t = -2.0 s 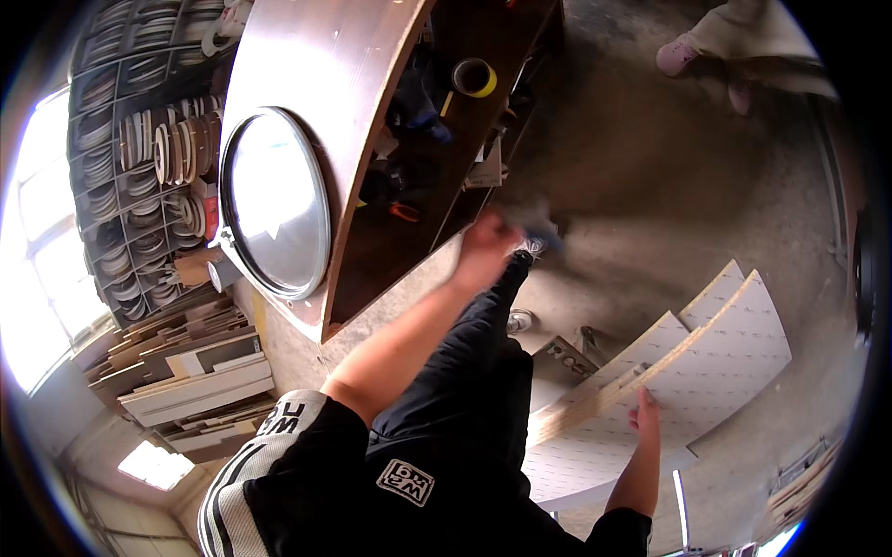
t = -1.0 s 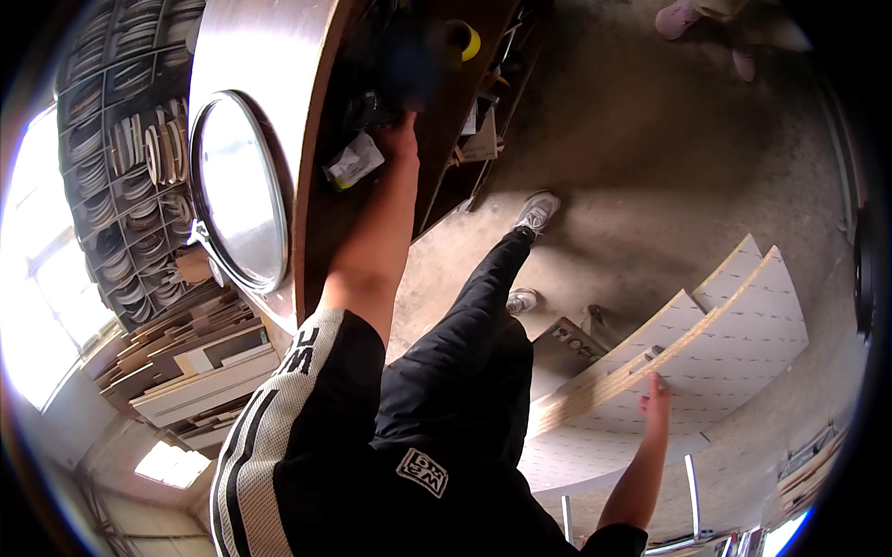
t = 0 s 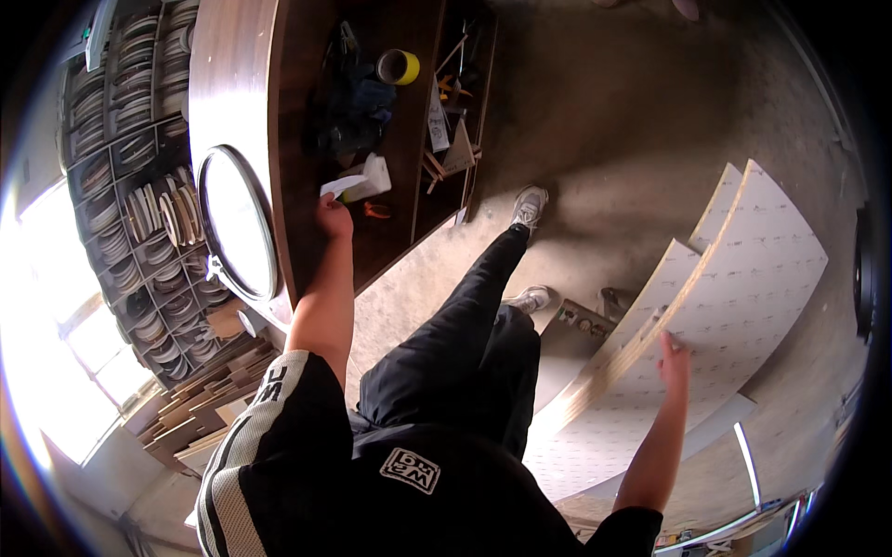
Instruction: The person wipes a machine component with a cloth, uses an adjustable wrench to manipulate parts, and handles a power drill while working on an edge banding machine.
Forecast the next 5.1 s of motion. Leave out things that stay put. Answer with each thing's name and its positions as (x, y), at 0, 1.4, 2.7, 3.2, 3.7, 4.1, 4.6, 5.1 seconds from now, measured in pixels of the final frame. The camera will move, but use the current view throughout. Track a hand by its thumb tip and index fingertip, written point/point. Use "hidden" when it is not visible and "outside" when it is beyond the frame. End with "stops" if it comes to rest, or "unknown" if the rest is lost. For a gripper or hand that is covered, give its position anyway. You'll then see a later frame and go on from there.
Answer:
white paper tissue: (341, 185) (307, 174) (224, 342) (170, 256) (138, 177) (124, 115) (127, 42) outside
soft plastic tissue pack: (371, 178) (349, 171) hidden hidden hidden hidden hidden hidden
left hand: (333, 201)/(331, 192) (300, 180)/(295, 175) (216, 348)/(223, 338) (165, 268)/(168, 260) (139, 187)/(142, 187) (121, 119)/(124, 117) (124, 46)/(127, 41) outside
right hand: (662, 331)/(669, 350) (668, 317)/(682, 330) (218, 330)/(219, 319) (164, 233)/(169, 235) (132, 165)/(136, 172) (123, 105)/(127, 107) (128, 37)/(132, 29) unknown

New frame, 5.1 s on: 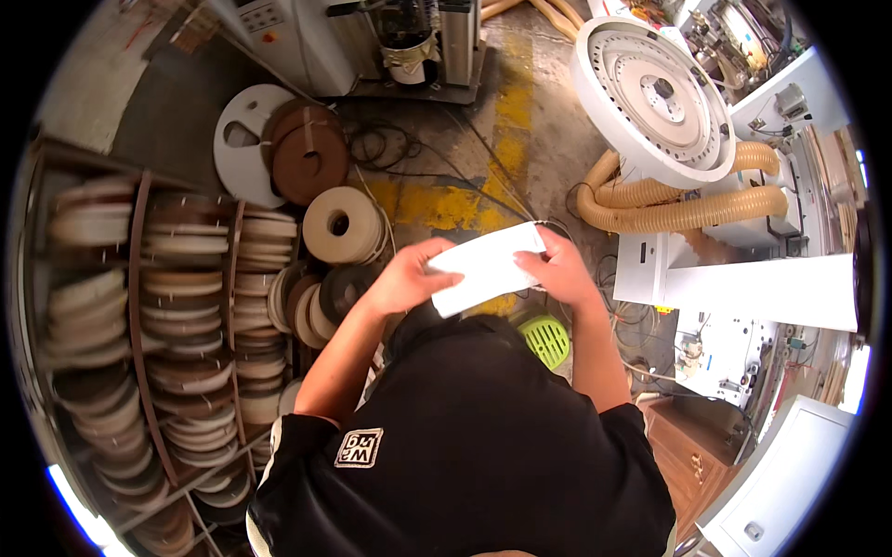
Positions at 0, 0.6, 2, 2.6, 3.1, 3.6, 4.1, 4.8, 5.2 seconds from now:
white paper tissue: (485, 267) (511, 28) (671, 16) (761, 95) (766, 111) (760, 105) (763, 107) (761, 108) (759, 115)
left hand: (461, 277)/(464, 261) (472, 30)/(494, 23) (669, 7)/(676, 11) (796, 80)/(798, 85) stops
right hand: (515, 258)/(513, 245) (528, 27)/(525, 25) (672, 23)/(671, 27) (758, 92)/(756, 98) (762, 106)/(763, 110) (762, 104)/(769, 114) (763, 103)/(767, 110) (765, 111)/(767, 115) (760, 115)/(762, 119)

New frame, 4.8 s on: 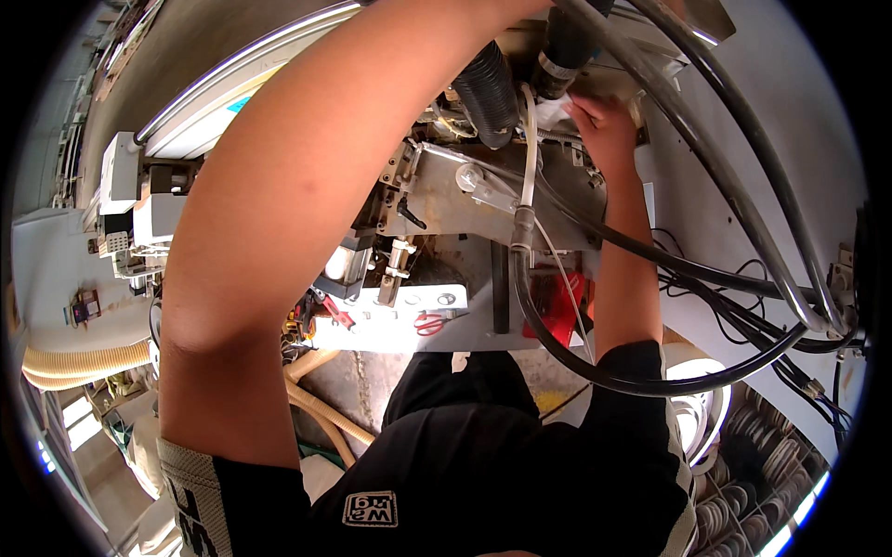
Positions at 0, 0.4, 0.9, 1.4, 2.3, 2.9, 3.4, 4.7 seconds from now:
right hand: (568, 106)/(573, 99) (548, 102)/(548, 92) (541, 106)/(553, 104) (560, 106)/(566, 85) (541, 115)/(554, 112) (542, 105)/(545, 89) (539, 103)/(546, 89) (568, 104)/(581, 81)

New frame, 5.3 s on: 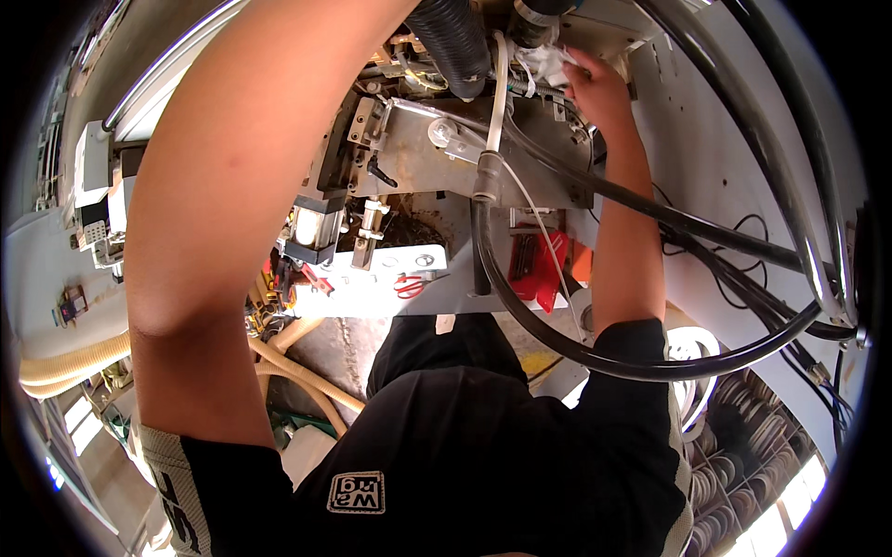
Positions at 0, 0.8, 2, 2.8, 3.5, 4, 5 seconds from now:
white paper tissue: (544, 64) (529, 63) (535, 305) (508, 318) (327, 64) outside hidden
right hand: (561, 68)/(566, 53) (527, 50)/(528, 31) (517, 311)/(537, 296) (503, 326)/(522, 308) (512, 217)/(518, 204) (507, 58)/(515, 56) (438, 320)/(445, 308)

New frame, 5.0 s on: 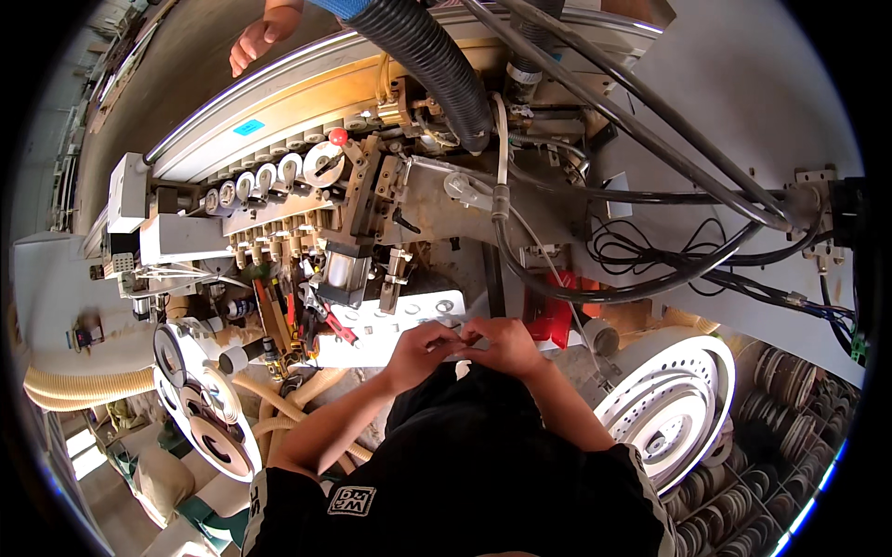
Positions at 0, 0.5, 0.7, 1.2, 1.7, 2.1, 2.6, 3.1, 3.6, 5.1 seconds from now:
red-handled adjustable wrench: (330, 319) (330, 319) (330, 319) (330, 319) (330, 319) (332, 317) (309, 354) (532, 277) (571, 167) (499, 194)
left hand: (456, 349)/(455, 340) (91, 184)/(96, 164) (246, 278)/(256, 255) (399, 382)/(396, 372) (397, 369)/(399, 365) (362, 326)/(366, 334) (351, 392)/(346, 390) (414, 289)/(403, 270) (393, 245)/(384, 244) (394, 242)/(389, 237)
right hand: (463, 351)/(468, 340) (545, 146)/(553, 140) (524, 114)/(533, 104) (572, 131)/(569, 137) (492, 367)/(494, 355) (487, 388)/(504, 388) (404, 371)/(408, 365) (538, 250)/(526, 273) (556, 140)/(569, 180) (511, 143)/(500, 155)

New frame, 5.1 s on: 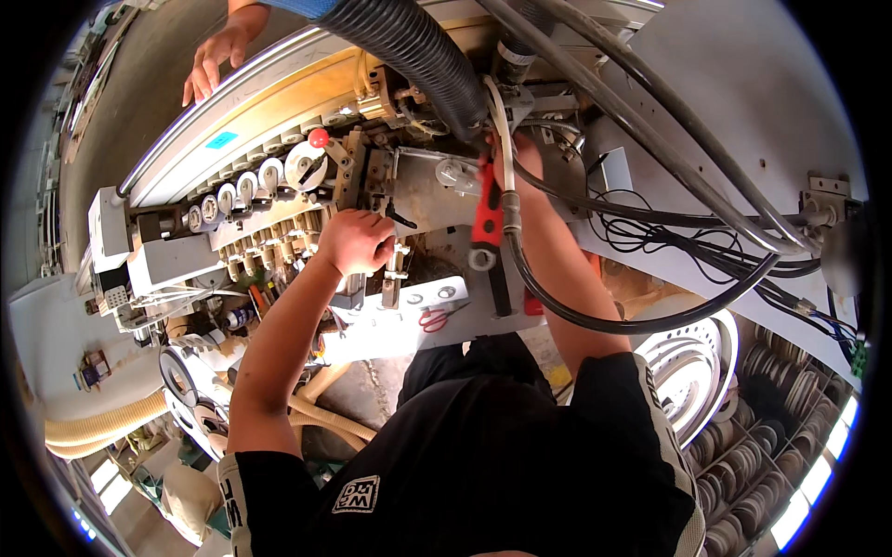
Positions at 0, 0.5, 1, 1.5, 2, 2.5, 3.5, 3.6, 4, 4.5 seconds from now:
red-handled adjustable wrench: (493, 181) (551, 195) (571, 156) (533, 185) (558, 182) (576, 150) (569, 154) (578, 144) (520, 192) (561, 172)
right hand: (500, 124)/(489, 137) (531, 145)/(531, 161) (538, 112)/(546, 137) (519, 135)/(511, 143) (544, 136)/(538, 157) (557, 116)/(563, 136) (548, 119)/(555, 145) (552, 115)/(563, 138) (508, 140)/(505, 148) (544, 135)/(545, 154)

